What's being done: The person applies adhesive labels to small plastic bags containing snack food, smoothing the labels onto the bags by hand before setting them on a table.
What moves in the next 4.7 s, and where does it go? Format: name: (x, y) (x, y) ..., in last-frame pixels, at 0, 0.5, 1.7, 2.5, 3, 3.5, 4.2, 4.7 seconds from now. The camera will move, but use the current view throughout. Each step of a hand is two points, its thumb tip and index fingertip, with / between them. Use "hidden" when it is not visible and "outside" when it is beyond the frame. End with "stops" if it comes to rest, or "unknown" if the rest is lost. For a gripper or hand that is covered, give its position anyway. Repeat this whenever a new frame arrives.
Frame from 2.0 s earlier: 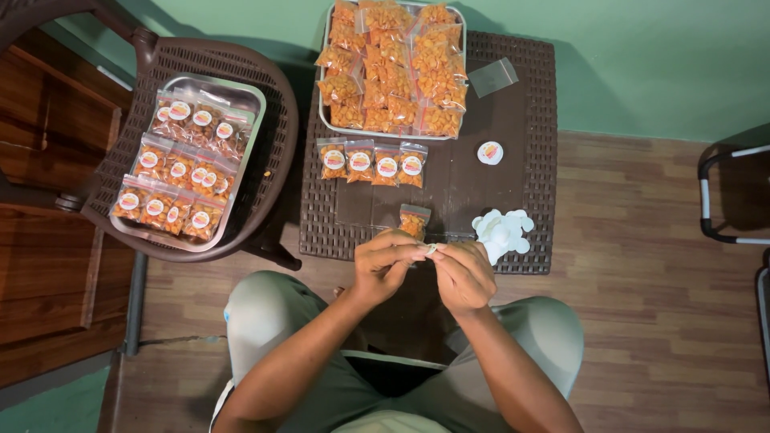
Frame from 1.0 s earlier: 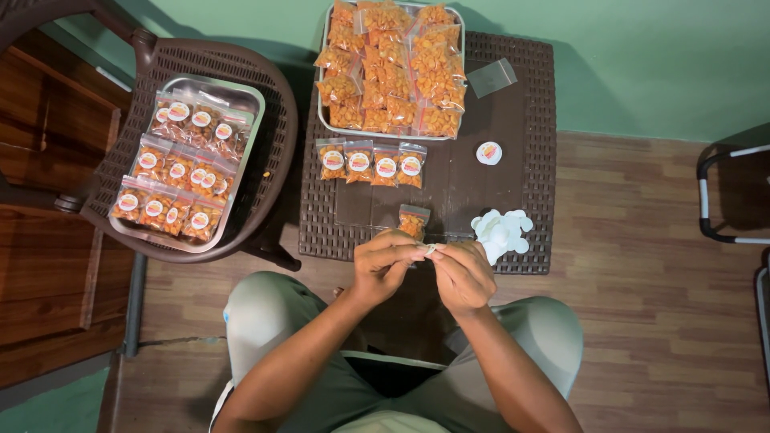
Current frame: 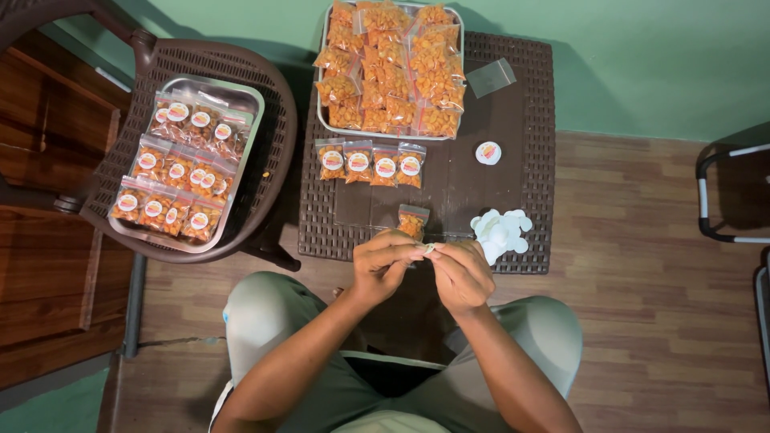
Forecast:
round printed sticker label: (430, 248) (430, 248) (426, 242) (420, 238) (415, 239) (419, 237) (416, 236) (417, 230)
left hand: (421, 251)/(425, 253) (421, 252)/(426, 254) (416, 246)/(424, 250) (416, 239)/(378, 191) (418, 229)/(425, 222) (419, 230)/(418, 228) (420, 228)/(417, 223) (416, 222)/(417, 220)
right hand: (428, 245)/(428, 253) (429, 245)/(429, 253) (430, 238)/(428, 246) (431, 231)/(430, 239) (419, 232)/(426, 233) (419, 231)/(419, 218) (418, 232)/(417, 224) (423, 226)/(421, 225)

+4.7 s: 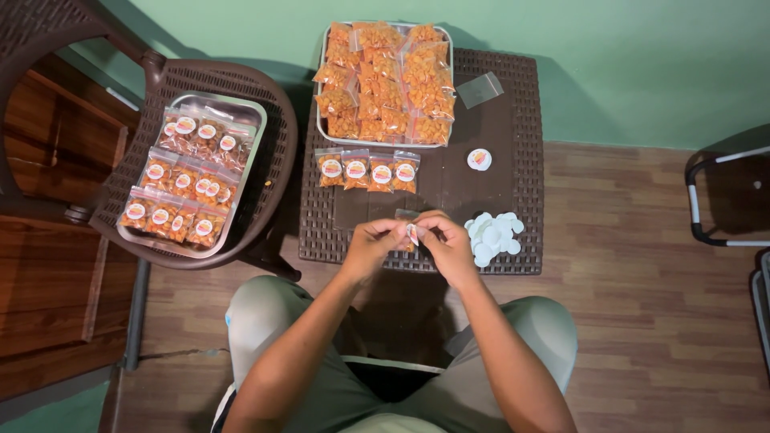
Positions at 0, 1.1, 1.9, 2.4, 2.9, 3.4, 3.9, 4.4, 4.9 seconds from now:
white round sticker backing: hidden (418, 226) (421, 222) (425, 223) (468, 223) (482, 221) stops
left hand: (410, 225)/(411, 224) (387, 205)/(407, 220) (382, 203)/(402, 216) (391, 212)/(398, 217) (405, 228)/(402, 216) (405, 231)/(407, 220) (406, 231)/(408, 217) (406, 235)/(403, 215) (399, 233)/(397, 213)
right hand: (416, 230)/(415, 229) (423, 225)/(419, 225) (430, 222)/(427, 222) (434, 223)/(431, 223) (480, 224)/(474, 219) (490, 225)/(487, 217) (423, 230)/(420, 227) (420, 229)/(419, 226) (417, 234)/(416, 233)

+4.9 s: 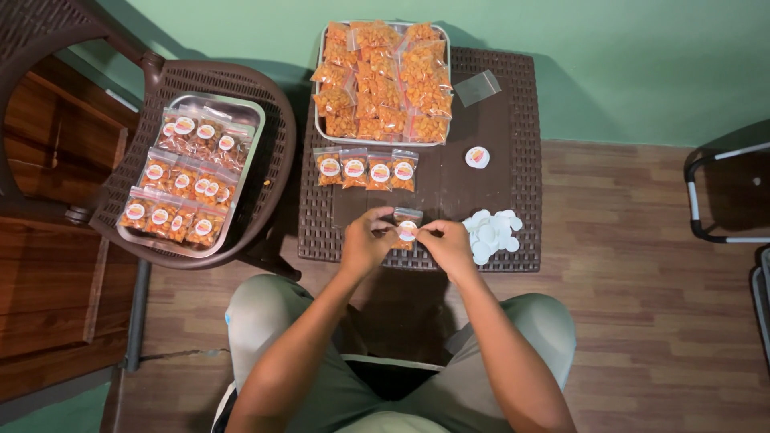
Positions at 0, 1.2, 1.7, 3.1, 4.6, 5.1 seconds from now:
round printed sticker label: (407, 231) (406, 231) (405, 230) (404, 230) (405, 226) (387, 217)
small zip bag of orange snacks: (405, 230) (405, 230) (405, 230) (405, 230) (403, 228) (384, 219)
left hand: (398, 231)/(396, 212) (394, 234)/(396, 220) (390, 236)/(397, 226) (406, 282)/(390, 224) (404, 252)/(396, 232) (388, 236)/(382, 216)
right hand: (417, 232)/(416, 232) (415, 233)/(414, 233) (413, 233)/(414, 231) (410, 254)/(424, 229) (412, 247)/(422, 234) (391, 235)/(396, 229)

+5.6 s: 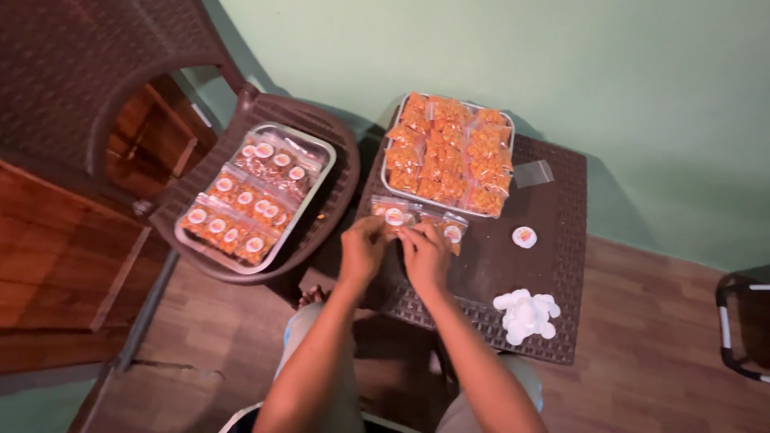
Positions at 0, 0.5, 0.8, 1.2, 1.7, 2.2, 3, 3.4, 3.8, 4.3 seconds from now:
small labeled snack bag: (428, 224) hidden hidden hidden (429, 233) (430, 229) (406, 218) stops
small labeled snack bag: (452, 235) (452, 235) (452, 235) (452, 235) (452, 235) (452, 235) (452, 235) (455, 234) (441, 231) (429, 227)
left hand: (395, 237)/(390, 220) (398, 237)/(384, 199) (386, 232)/(388, 198) (385, 229)/(387, 201) (397, 240)/(395, 208) (387, 229)/(392, 211) (386, 229)/(391, 208) (407, 237)/(406, 209) stops
right hand: (398, 234)/(401, 229) (393, 233)/(395, 216) (396, 238)/(402, 218) (398, 237)/(407, 220) (429, 249)/(435, 231) (426, 239)/(430, 230) (405, 226)/(407, 217) (441, 247)/(453, 231) (429, 247)/(435, 230) (424, 238)/(432, 222)

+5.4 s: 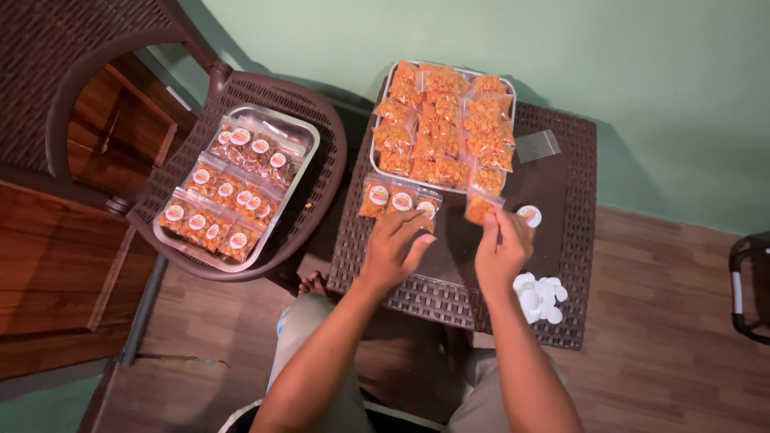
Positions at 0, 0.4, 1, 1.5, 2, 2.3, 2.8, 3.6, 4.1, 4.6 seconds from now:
small unlabeled bag of orange snacks: (482, 207) (441, 245) (442, 273) (445, 287) (446, 293) stops
left hand: (431, 237)/(430, 218) (448, 255)/(441, 241) (447, 277)/(439, 252) (447, 301)/(431, 269) (442, 314)/(439, 294) (439, 314)/(436, 289) (436, 306)/(430, 281) (456, 274)/(452, 252) stops
right hand: (489, 214)/(491, 209) (452, 249)/(449, 245) (449, 279)/(455, 265) (455, 291)/(466, 275) (448, 307)/(460, 287) (451, 309)/(458, 293) (457, 321)/(472, 305) (500, 235)/(534, 215) (512, 224)/(541, 205) (518, 227)/(527, 222)

